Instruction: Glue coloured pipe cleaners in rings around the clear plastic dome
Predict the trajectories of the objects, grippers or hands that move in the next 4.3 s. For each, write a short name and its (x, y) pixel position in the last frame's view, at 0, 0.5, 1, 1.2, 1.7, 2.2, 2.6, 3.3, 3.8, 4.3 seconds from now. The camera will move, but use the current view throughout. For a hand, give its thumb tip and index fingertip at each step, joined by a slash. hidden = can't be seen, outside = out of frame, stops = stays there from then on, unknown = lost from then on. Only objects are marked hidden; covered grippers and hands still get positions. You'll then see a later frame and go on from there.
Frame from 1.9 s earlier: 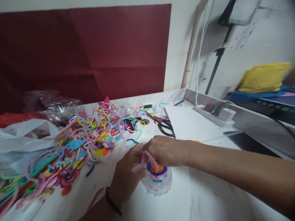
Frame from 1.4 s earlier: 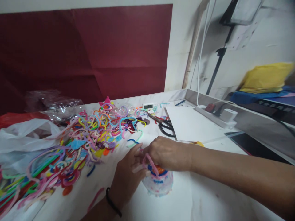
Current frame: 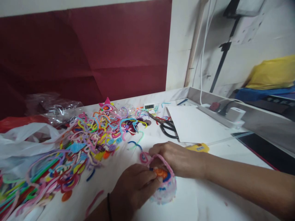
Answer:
light pink pipe cleaner: (162, 160) (162, 161) (162, 158) (163, 157) (164, 164) (165, 164) (164, 169) stops
left hand: (156, 185)/(165, 182) (149, 177)/(155, 178) (150, 175)/(150, 175) (149, 176)/(150, 176) (150, 175)/(151, 174) (151, 174)/(151, 175) (149, 174)/(150, 178) (149, 174)/(152, 177) (148, 175)/(150, 179) (150, 173)/(153, 179)
right hand: (155, 171)/(161, 174) (154, 172)/(158, 176) (153, 169)/(156, 175) (156, 164)/(156, 174) (157, 170)/(162, 177) (158, 171)/(161, 177) (159, 170)/(161, 181) (171, 190)/(159, 174) (179, 193)/(164, 177) (177, 195)/(172, 167)

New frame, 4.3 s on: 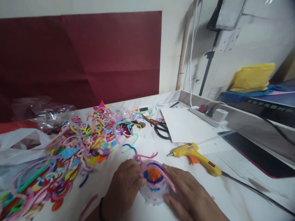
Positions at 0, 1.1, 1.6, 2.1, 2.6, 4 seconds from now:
light pink pipe cleaner: (159, 168) (160, 168) (160, 169) (161, 167) (160, 163) (154, 155)
left hand: (144, 174)/(147, 180) (144, 176)/(147, 180) (144, 175)/(148, 180) (144, 178)/(144, 184) (144, 182)/(143, 184) (145, 185)/(144, 185)
right hand: (169, 193)/(164, 167) (173, 195)/(168, 167) (164, 219)/(163, 176) (159, 199)/(158, 166) (165, 202)/(159, 163) (166, 191)/(157, 164)

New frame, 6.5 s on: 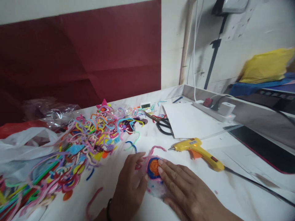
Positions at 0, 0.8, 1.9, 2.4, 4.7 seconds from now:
clear plastic dome with orange and blue rings: (154, 174) (157, 173) (158, 175) (159, 175) (160, 177)
light pink pipe cleaner: (153, 149) (156, 151) (157, 152) (160, 154) (162, 154)
left hand: (143, 173)/(145, 155) (151, 180)/(158, 174) (152, 182)/(156, 165) (154, 180)/(157, 164) (153, 180)/(157, 178)
right hand: (167, 193)/(158, 172) (170, 189)/(158, 169) (168, 176)/(159, 171) (175, 174)/(168, 164) unknown

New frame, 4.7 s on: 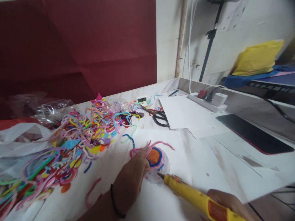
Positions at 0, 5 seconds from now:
left hand: (149, 167)/(153, 165) (143, 166)/(152, 158)

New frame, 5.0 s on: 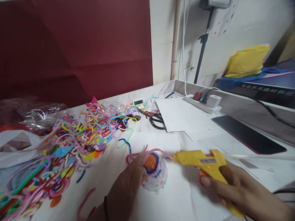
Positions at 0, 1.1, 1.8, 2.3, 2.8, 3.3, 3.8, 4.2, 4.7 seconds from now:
yellow hot glue gun: (211, 163) (198, 151) stops
left hand: (140, 173)/(149, 165) (140, 173)/(146, 156) (145, 173)/(148, 166) (142, 172)/(146, 173) (142, 167)/(149, 165) (140, 165)/(147, 167) unknown
right hand: (199, 171)/(205, 179) (159, 163)/(157, 168) (161, 161)/(159, 170) (161, 164)/(157, 170) (160, 161)/(153, 160) (163, 173)/(152, 161) (165, 178)/(152, 164) (166, 174)/(155, 161) (156, 180)/(147, 164)

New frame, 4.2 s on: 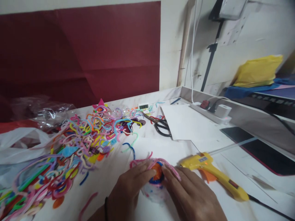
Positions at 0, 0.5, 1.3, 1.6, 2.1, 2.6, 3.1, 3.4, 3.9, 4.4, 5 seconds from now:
clear plastic dome with orange and blue rings: (155, 179) (153, 178) (155, 179) (155, 179) (156, 177) (155, 182) (155, 183) (154, 181) (153, 179) (151, 178) (149, 179)
light pink pipe cleaner: (163, 161) (163, 162) (163, 162) (164, 162) (161, 158) (156, 154) (151, 153) (147, 150) (144, 150) (144, 151) (142, 153)
left hand: (153, 183)/(159, 173) (148, 178)/(158, 170) (156, 186)/(158, 173) (157, 186)/(158, 173) (145, 177)/(156, 174) (147, 178)/(156, 174) (146, 181)/(153, 175) (144, 181)/(152, 174) (146, 182)/(153, 178) (145, 185)/(153, 176) (145, 193)/(151, 176)
right hand: (174, 186)/(162, 171) (161, 190)/(152, 173) (169, 196)/(157, 181) (170, 197)/(156, 183) (170, 209)/(172, 180) (166, 200)/(166, 173) (171, 199)/(165, 176) (178, 194)/(165, 173) (184, 192)/(162, 172) (171, 194)/(154, 173) (167, 186)/(150, 170)

